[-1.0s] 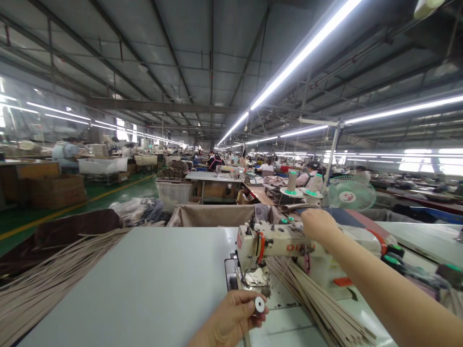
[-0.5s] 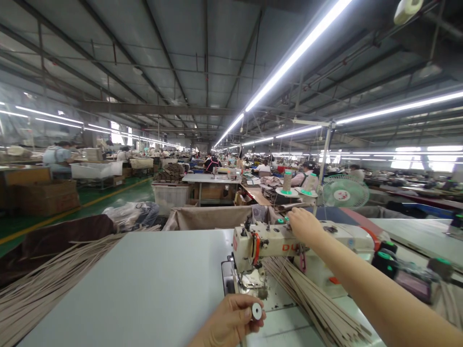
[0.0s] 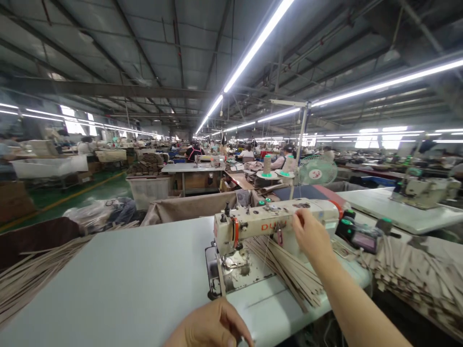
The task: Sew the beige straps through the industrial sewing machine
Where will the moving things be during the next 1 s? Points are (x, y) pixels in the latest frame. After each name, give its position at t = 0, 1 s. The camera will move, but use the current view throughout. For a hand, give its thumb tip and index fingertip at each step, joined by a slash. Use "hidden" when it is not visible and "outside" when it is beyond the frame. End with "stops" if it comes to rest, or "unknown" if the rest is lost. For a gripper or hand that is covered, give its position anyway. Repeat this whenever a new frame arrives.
small metal bobbin: (243, 344) outside
left hand: (233, 343)/(250, 339) outside/(245, 346)
right hand: (293, 215)/(288, 215) (282, 219)/(282, 222)

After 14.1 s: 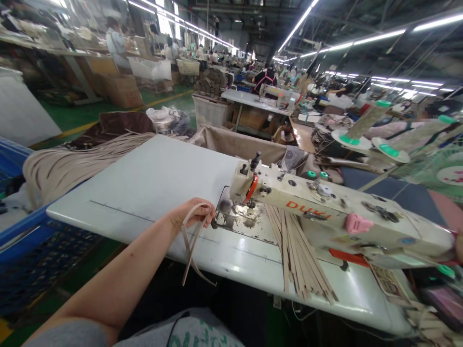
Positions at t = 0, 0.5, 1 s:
thread snips: hidden (267, 250) (231, 219)

